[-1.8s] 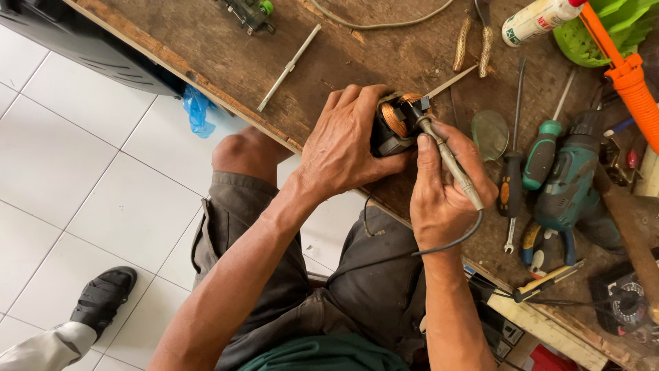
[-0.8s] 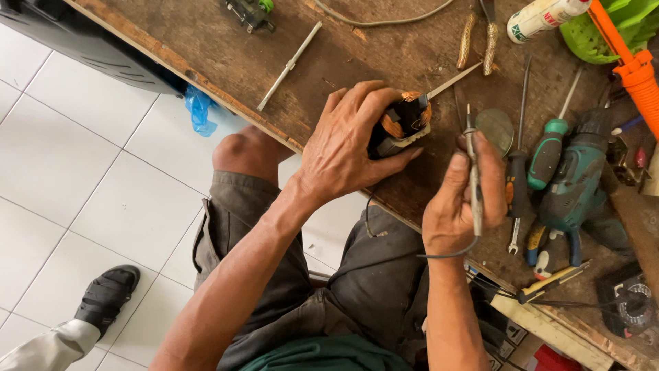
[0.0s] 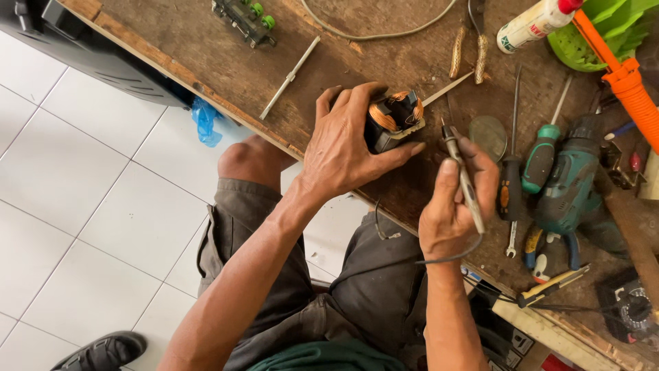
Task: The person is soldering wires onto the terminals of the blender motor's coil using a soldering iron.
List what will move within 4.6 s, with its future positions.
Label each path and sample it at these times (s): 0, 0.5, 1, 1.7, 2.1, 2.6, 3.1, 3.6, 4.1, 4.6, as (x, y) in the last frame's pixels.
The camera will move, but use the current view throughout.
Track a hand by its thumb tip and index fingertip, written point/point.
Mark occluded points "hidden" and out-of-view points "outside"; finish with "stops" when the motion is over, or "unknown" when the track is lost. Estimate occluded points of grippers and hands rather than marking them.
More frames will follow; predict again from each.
gray corded soldering iron: (461, 173) (448, 160) (429, 148) (446, 153) (446, 148) (434, 151) (433, 152) (433, 152) (429, 151) (439, 148)
left hand: (420, 147)/(384, 88) (417, 144)/(377, 78) (410, 142)/(380, 95) (410, 160)/(384, 98) (410, 158)/(385, 98) (408, 150)/(382, 97) (408, 152)/(382, 98) (405, 154)/(382, 98) (404, 155)/(382, 98) (412, 142)/(381, 97)
right hand: (453, 164)/(466, 144) (433, 145)/(441, 128) (414, 132)/(420, 120) (426, 132)/(433, 126) (425, 130)/(430, 123) (418, 137)/(424, 124) (419, 136)/(424, 124) (416, 137)/(421, 124) (411, 137)/(418, 123) (422, 132)/(427, 119)

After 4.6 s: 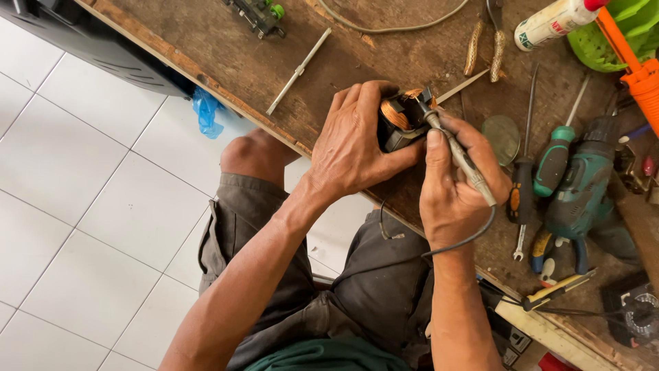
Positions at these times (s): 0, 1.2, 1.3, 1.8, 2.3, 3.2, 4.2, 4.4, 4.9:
gray corded soldering iron: (456, 150) (457, 150) (457, 150) (455, 151) (464, 149) (454, 153) (442, 163) (446, 168) (456, 158)
left hand: (427, 143)/(394, 94) (425, 146)/(394, 95) (423, 146)/(394, 95) (425, 148)/(396, 95) (425, 149)/(396, 95) (421, 149)/(396, 94) (420, 154)/(395, 96) stops
right hand: (439, 133)/(444, 120) (443, 132)/(446, 120) (442, 132)/(446, 120) (441, 132)/(445, 121) (442, 131)/(445, 121) (437, 136)/(443, 123) (429, 146)/(439, 132) (433, 150)/(445, 133) (436, 142)/(445, 126)

